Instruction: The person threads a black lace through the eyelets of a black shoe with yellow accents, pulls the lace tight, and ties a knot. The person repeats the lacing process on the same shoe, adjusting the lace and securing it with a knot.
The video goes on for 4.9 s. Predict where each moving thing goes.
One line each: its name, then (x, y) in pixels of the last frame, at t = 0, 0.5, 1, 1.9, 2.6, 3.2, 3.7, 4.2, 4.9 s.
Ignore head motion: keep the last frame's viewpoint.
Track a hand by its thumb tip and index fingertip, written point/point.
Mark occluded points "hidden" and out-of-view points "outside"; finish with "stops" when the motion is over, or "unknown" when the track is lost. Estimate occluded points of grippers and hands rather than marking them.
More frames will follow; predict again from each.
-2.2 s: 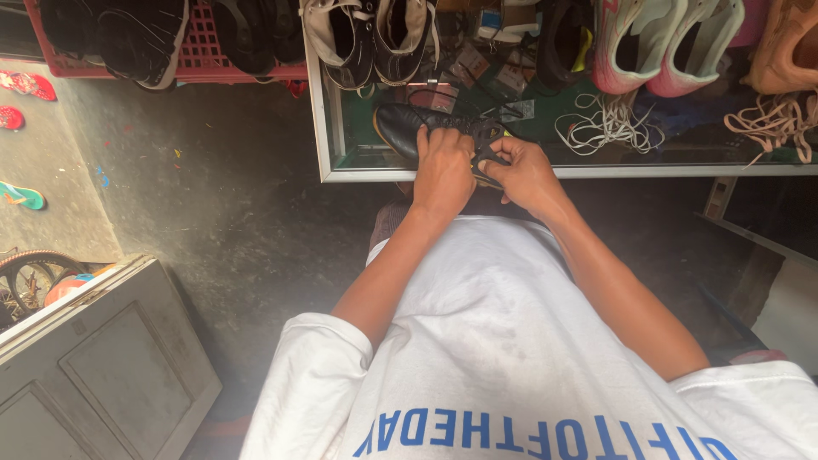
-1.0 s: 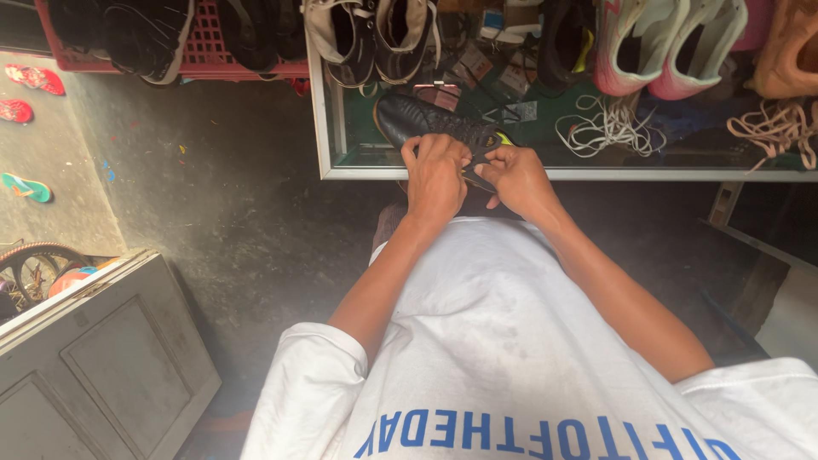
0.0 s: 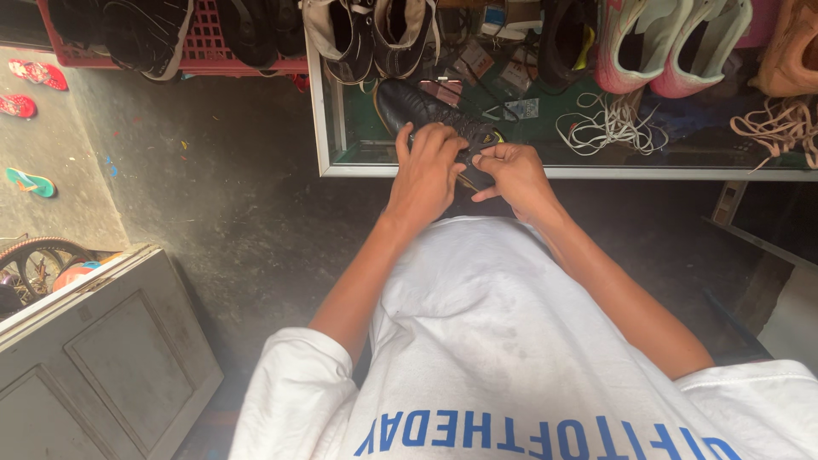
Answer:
black shoe with yellow accents, laced: (435, 119) (435, 127) (441, 129) (451, 133) (509, 97) (484, 19) outside outside outside
black shoe with yellow accents, unlaced: (566, 43) (566, 43) (566, 43) (566, 43) (566, 43) (566, 43) (566, 43) (566, 43) (565, 77)
left hand: (457, 167)/(461, 145) (463, 184)/(468, 166) (439, 210)/(439, 212) (311, 205)/(305, 194) (497, 218)/(470, 136) (486, 120)/(457, 54) (485, 75)/(442, 24) (395, 111)/(403, 93) (408, 153)/(413, 145)
right hand: (476, 156)/(471, 161) (479, 149)/(476, 168) (490, 153)/(478, 169) (491, 168)/(481, 181) (504, 175)/(493, 154) (485, 94)/(477, 79) (461, 33)/outside (561, 85)/(579, 35) (560, 142)/(580, 126)

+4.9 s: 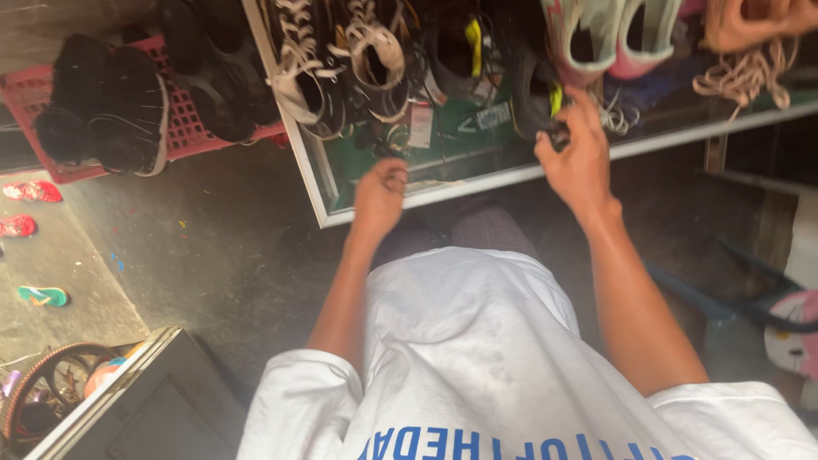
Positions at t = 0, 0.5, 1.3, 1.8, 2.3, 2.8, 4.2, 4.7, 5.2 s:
black shoe with yellow accents, unlaced: (532, 74) (549, 142) (589, 156) stops
loose black shoelace: (394, 176) (398, 203) (500, 291) (489, 276) (483, 273) (478, 278) (525, 309) (568, 260) (543, 239)
left hand: (400, 175)/(403, 167) (412, 215)/(412, 205) (511, 328)/(510, 309) (504, 332)/(501, 313) (506, 338)/(505, 320) (487, 330)/(483, 310) (547, 414)/(539, 376) (609, 343)/(616, 315) (585, 260)/(579, 239)
right hand: (541, 135)/(556, 117) (543, 162)/(558, 143) (517, 328)/(517, 306) (505, 317)/(504, 293) (479, 268)/(475, 237) (492, 309)/(490, 301) (569, 353)/(561, 340) (631, 289)/(609, 279) (592, 278)/(594, 266)

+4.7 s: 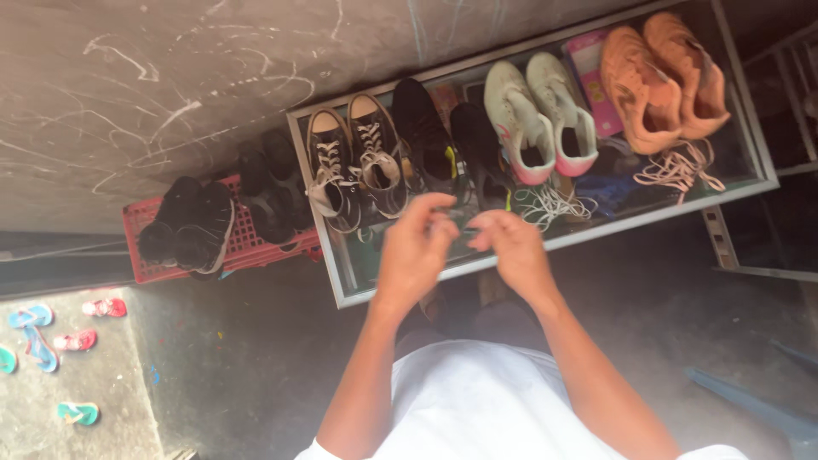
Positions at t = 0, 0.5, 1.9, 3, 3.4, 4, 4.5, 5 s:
black shoe with yellow accents, unlaced: (482, 156) (482, 156) (467, 164) (403, 166) (396, 165) (375, 182) (346, 216) (292, 243)
loose black shoelace: (461, 230) (448, 222) (397, 222) (397, 222) (397, 222) hidden hidden hidden
left hand: (444, 225)/(447, 202) (442, 187)/(447, 183) (469, 222)/(455, 206) (442, 226)/(417, 207) (440, 228)/(413, 203) (371, 203)/(360, 190) (343, 234)/(337, 233) (243, 308)/(225, 298)
right hand: (484, 218)/(474, 218) (457, 212)/(460, 205) (490, 221)/(482, 219) (461, 208)/(448, 201) (458, 174)/(432, 175) (438, 199)/(421, 198) (408, 224)/(390, 224) (350, 241)/(337, 244)

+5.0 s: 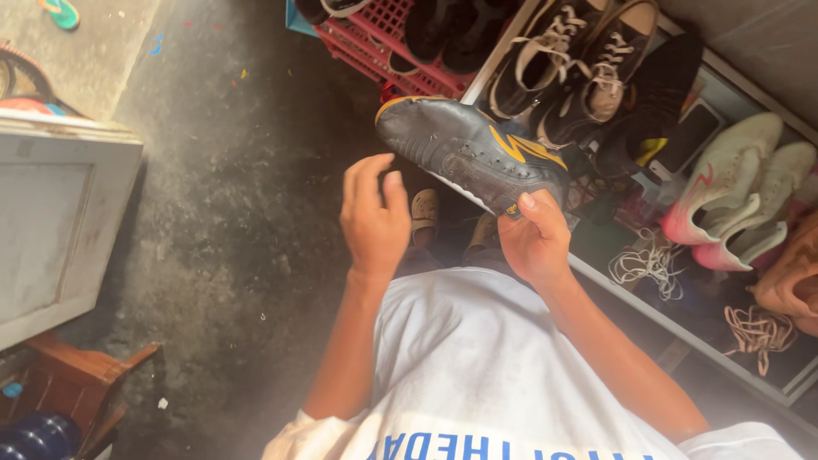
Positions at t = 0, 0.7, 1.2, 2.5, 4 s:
left hand: (390, 177)/(386, 156) (450, 175)/(447, 158) (405, 166)/(403, 152) (375, 164)/(368, 143) (440, 176)/(439, 169)
right hand: (529, 200)/(513, 191) (526, 201)/(510, 194) (528, 211)/(523, 222) (517, 210)/(500, 193) (523, 201)/(506, 191)

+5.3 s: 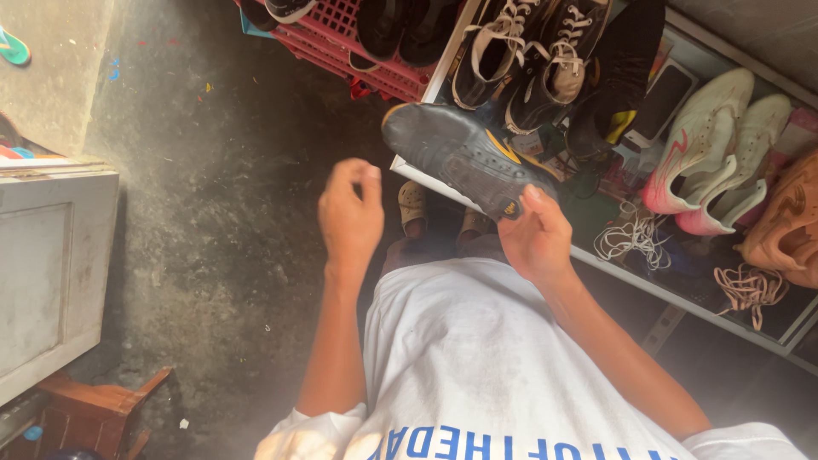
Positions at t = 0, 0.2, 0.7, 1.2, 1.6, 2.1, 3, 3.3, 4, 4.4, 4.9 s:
black shoe with yellow accents, unlaced: (468, 156) (494, 163) (553, 188) (544, 189) (536, 187) (527, 185) stops
loose black shoelace: hidden hidden (510, 194) (518, 192) (529, 187) (512, 181) (504, 181) (505, 181) (506, 186) (504, 189) (506, 182)
left hand: (371, 170)/(363, 161) (405, 206)/(395, 185) (508, 202)/(511, 191) (529, 197)/(532, 193) (524, 185)/(524, 183) (517, 183)/(513, 182) (505, 185)/(501, 186) (505, 185)/(502, 187) (506, 184)/(505, 187) (511, 188)/(508, 186) (514, 184)/(512, 180)
right hand: (531, 190)/(511, 183) (561, 200)/(533, 179) (597, 222)/(583, 205) (580, 213)/(565, 201) (566, 202)/(552, 197) (561, 199)/(540, 188) (561, 191)/(536, 184) (561, 191)/(535, 184) (557, 191)/(535, 187) (559, 192)/(534, 189) (550, 195)/(538, 194)

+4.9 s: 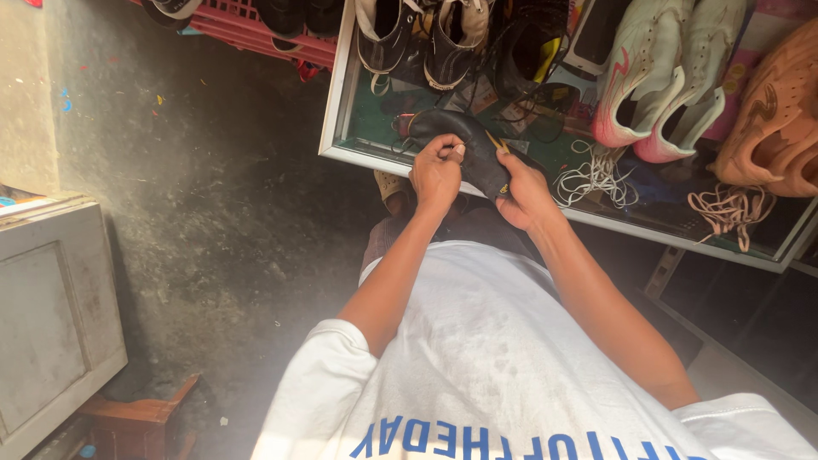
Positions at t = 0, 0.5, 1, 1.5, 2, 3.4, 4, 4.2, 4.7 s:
black shoe with yellow accents, unlaced: (473, 151) (478, 147) (475, 146) (476, 138) (478, 139) (480, 132) (483, 135) (481, 138) (488, 154)
loose black shoelace: (454, 149) (459, 147) (457, 150) (465, 146) (468, 153) (477, 149) stops
left hand: (462, 150)/(460, 146) (468, 144)/(464, 144) (467, 146)/(462, 145) (473, 148)/(466, 141) (488, 147)/(472, 141) (493, 143)/(479, 138) (481, 148)/(476, 145) (481, 151)/(477, 149) (481, 152)/(483, 151)
right hand: (503, 155)/(492, 155) (513, 152)/(496, 147) (512, 152)/(492, 148) (518, 147)/(493, 144) (509, 155)/(497, 154) (509, 171)/(518, 150) (499, 158)/(504, 132) (499, 159)/(501, 132) (501, 161)/(501, 138)

